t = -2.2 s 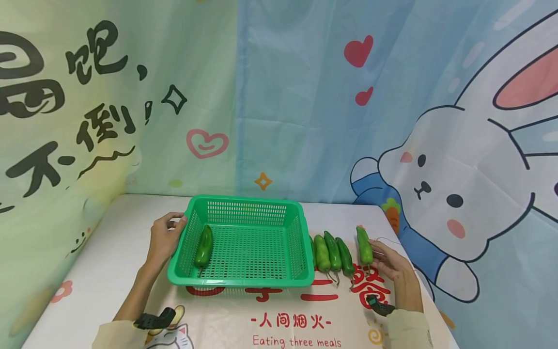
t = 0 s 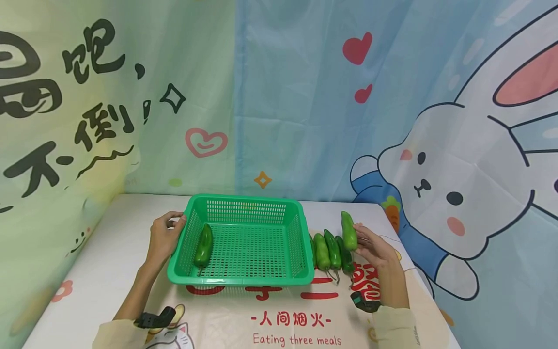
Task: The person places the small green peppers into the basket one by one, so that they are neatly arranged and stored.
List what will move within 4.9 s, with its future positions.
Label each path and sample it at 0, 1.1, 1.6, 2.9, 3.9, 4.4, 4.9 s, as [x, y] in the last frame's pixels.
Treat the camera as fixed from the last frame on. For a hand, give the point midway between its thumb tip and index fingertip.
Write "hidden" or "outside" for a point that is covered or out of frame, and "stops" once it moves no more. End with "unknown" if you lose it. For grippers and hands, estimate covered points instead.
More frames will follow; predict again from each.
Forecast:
light green pepper: [349, 232] [339, 231] [335, 229] [327, 226] [320, 224] [315, 223] [307, 220]
right hand: [357, 225] [346, 225] [343, 223] [335, 220] [329, 218] [325, 217] [316, 215]

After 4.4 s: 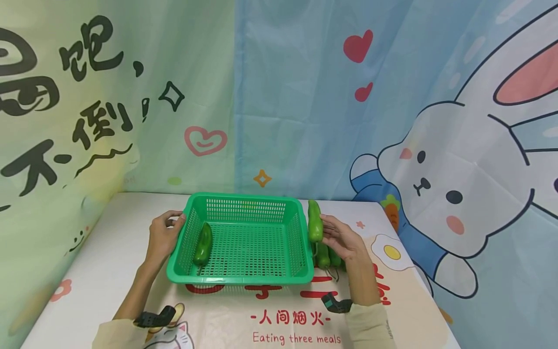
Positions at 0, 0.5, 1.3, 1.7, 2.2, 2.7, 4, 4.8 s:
light green pepper: [315, 222] [307, 219] [287, 218] [277, 220] [263, 222] [252, 226] [231, 233] [224, 236]
right hand: [324, 215] [316, 214] [298, 213] [289, 212] [276, 214] [266, 218] [244, 224] [237, 227]

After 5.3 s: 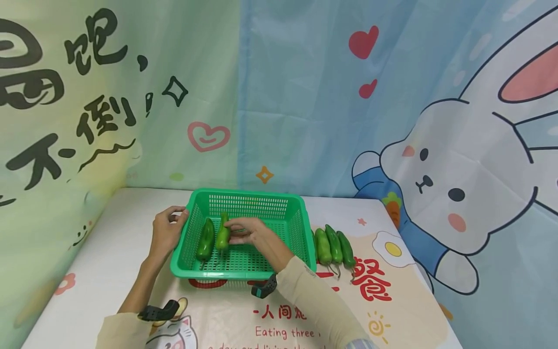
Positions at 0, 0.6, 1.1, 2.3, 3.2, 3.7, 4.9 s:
right hand: [235, 223] [230, 229] [230, 229] [239, 228] [245, 227] [249, 225] [263, 218]

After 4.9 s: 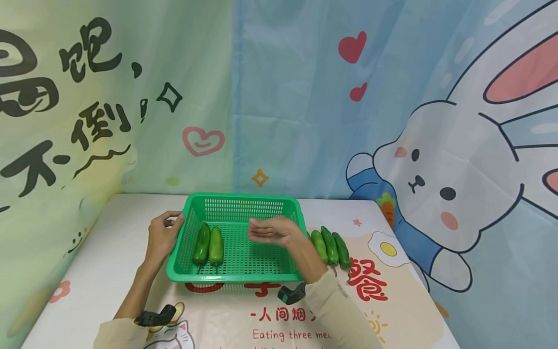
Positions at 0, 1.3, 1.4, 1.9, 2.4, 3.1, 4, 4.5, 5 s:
right hand: [258, 220] [287, 214] [290, 213] [310, 211] [329, 212] [349, 215] [358, 227] [355, 235] [349, 237]

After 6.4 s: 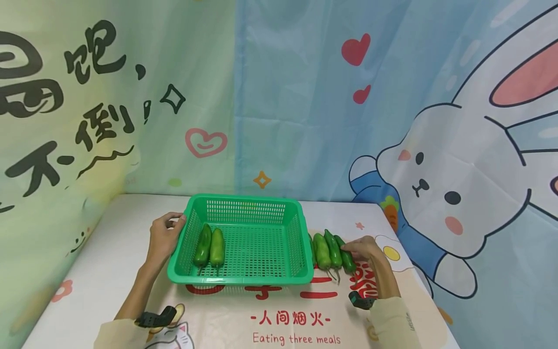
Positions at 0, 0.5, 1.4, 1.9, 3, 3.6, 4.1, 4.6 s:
dark green pepper: [346, 255] [347, 252] [351, 246] [350, 242] [343, 239] [341, 236] [333, 232] [328, 228]
right hand: [351, 245] [353, 244] [360, 237] [357, 235] [352, 232] [350, 229] [344, 225] [338, 222]

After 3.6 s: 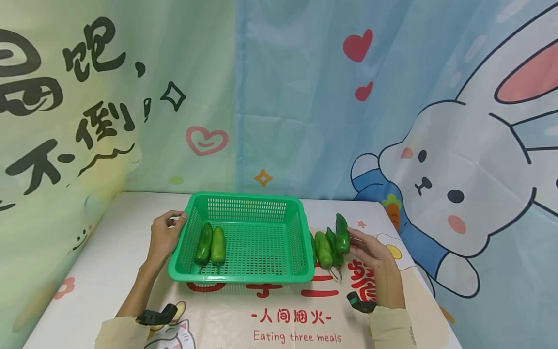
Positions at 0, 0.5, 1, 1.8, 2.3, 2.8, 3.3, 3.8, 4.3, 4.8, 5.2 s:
dark green pepper: [342, 235] [334, 231] [329, 226] [319, 222] [312, 221] [303, 219] [297, 220] [289, 220] [281, 221] [270, 224] [262, 227]
right hand: [351, 227] [345, 224] [339, 220] [329, 215] [323, 214] [314, 214] [307, 215] [299, 215] [292, 214] [282, 216] [275, 219]

